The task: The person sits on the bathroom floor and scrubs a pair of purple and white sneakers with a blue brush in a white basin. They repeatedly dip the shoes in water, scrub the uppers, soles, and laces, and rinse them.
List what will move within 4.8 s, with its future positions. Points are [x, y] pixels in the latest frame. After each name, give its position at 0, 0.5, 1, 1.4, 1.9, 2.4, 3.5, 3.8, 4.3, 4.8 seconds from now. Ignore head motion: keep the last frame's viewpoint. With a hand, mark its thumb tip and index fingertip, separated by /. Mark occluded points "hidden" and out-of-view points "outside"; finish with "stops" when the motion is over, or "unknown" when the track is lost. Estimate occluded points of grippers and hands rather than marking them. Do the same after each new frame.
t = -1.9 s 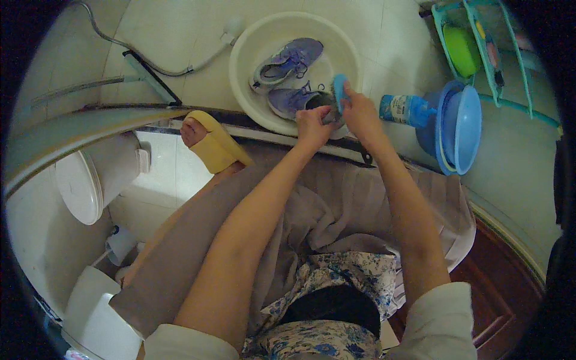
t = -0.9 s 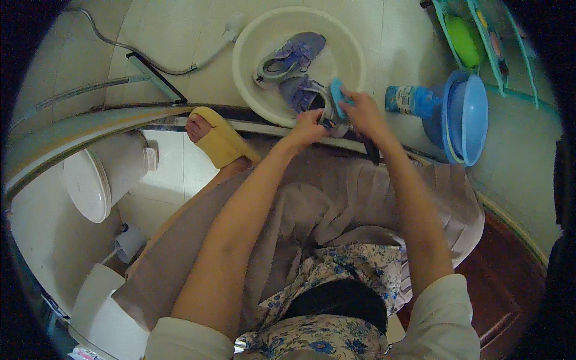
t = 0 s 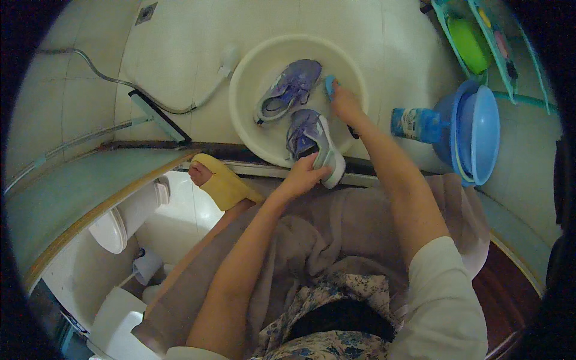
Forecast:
blue scrub brush: [331, 89] [323, 135] [336, 134] [327, 148] [337, 141] [336, 113] [332, 109] [318, 112] [325, 108] [341, 106]
purple and white sneaker: [315, 144] [313, 142] [312, 142] [310, 140] [315, 145] [322, 147] [309, 144] [317, 145] [316, 134] [310, 123]
left hand: [331, 170]/[330, 160] [327, 175]/[329, 147] [310, 139]/[322, 137] [316, 146]/[318, 138] [326, 161]/[323, 145] [327, 164]/[329, 134] [316, 160]/[318, 132] [319, 161]/[322, 133] [348, 160]/[340, 138] [306, 163]/[318, 147]
right hand: [330, 101]/[333, 85] [331, 137]/[326, 120] [342, 146]/[340, 126] [331, 154]/[328, 133] [337, 143]/[330, 129] [335, 120]/[330, 108] [338, 123]/[328, 106] [322, 124]/[315, 108] [332, 115]/[331, 106] [343, 107]/[341, 96]

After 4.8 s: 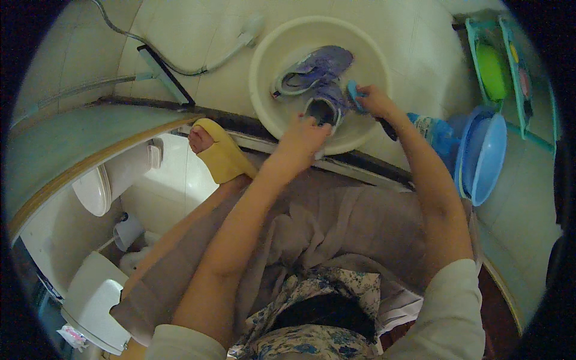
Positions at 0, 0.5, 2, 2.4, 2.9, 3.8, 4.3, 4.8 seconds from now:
blue scrub brush: [356, 97] [345, 90] [338, 115] [343, 108] [331, 99] [350, 86] [345, 109] [335, 120]
left hand: [314, 149]/[329, 134] [308, 147]/[318, 137] [334, 149]/[318, 115] [335, 149]/[317, 114] [331, 147]/[311, 113] [301, 142]/[285, 114] [314, 144]/[294, 118] [317, 140]/[293, 118]
right hand: [359, 99]/[358, 88] [346, 100]/[347, 91] [341, 118]/[345, 117] [348, 128]/[350, 126] [335, 112]/[340, 110] [350, 99]/[353, 96] [361, 114]/[353, 110] [347, 114]/[356, 125]

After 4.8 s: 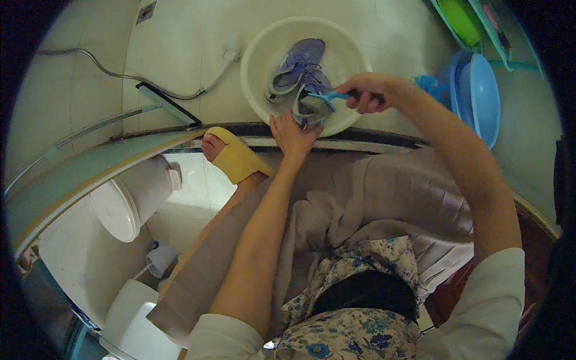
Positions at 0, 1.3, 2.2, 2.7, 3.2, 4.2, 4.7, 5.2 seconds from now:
blue scrub brush: [326, 100] [310, 92] [321, 90] [314, 82] [315, 84] [335, 70] [322, 99] [313, 90]
left hand: [318, 126]/[291, 112] [326, 127]/[300, 110] [333, 125]/[306, 113] [330, 128]/[306, 116] [329, 126]/[304, 115] [318, 124]/[294, 109] [320, 125]/[297, 107] [326, 126]/[302, 107]
right hand: [334, 91]/[345, 99] [327, 102]/[328, 102] [341, 112]/[336, 103] [327, 109]/[328, 106] [327, 101]/[331, 94] [345, 80]/[339, 63] [336, 92]/[326, 90] [320, 99]/[328, 78]

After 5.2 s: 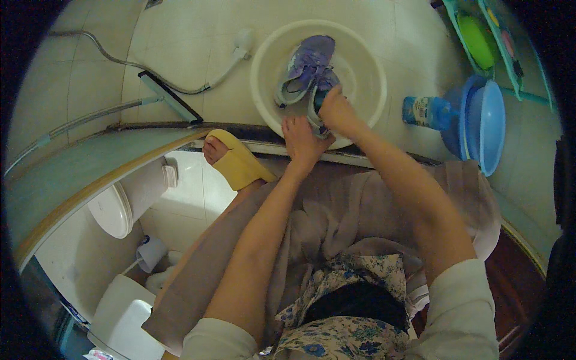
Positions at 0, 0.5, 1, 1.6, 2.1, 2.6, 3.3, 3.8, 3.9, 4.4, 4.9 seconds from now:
blue scrub brush: [321, 99] [332, 92] [332, 97] [383, 86] [412, 68] [453, 38] [428, 34] [403, 28] [436, 15] [519, 44] [483, 24]
purple and white sneaker: [322, 99] [325, 100] [328, 100] [332, 93] [338, 83] outside [378, 27] [365, 6] [390, 19] outside outside
left hand: [331, 137]/[309, 116] [334, 138]/[311, 120] [330, 134]/[309, 120] [339, 126]/[314, 98] [326, 106]/[327, 97] [357, 24]/[372, 18] [365, 46]/[375, 43] [367, 47]/[375, 43] [382, 51]/[388, 44] [432, 61]/[428, 24] [398, 15]/[405, 7]
right hand: [327, 109]/[338, 89] [329, 101]/[339, 96] [343, 116]/[346, 103] [405, 96]/[404, 88] [431, 93]/[436, 90] [454, 73]/[467, 43] [419, 88]/[433, 41] [419, 78]/[430, 29] [440, 64]/[454, 26] [514, 85]/[523, 61] [469, 80]/[488, 38]

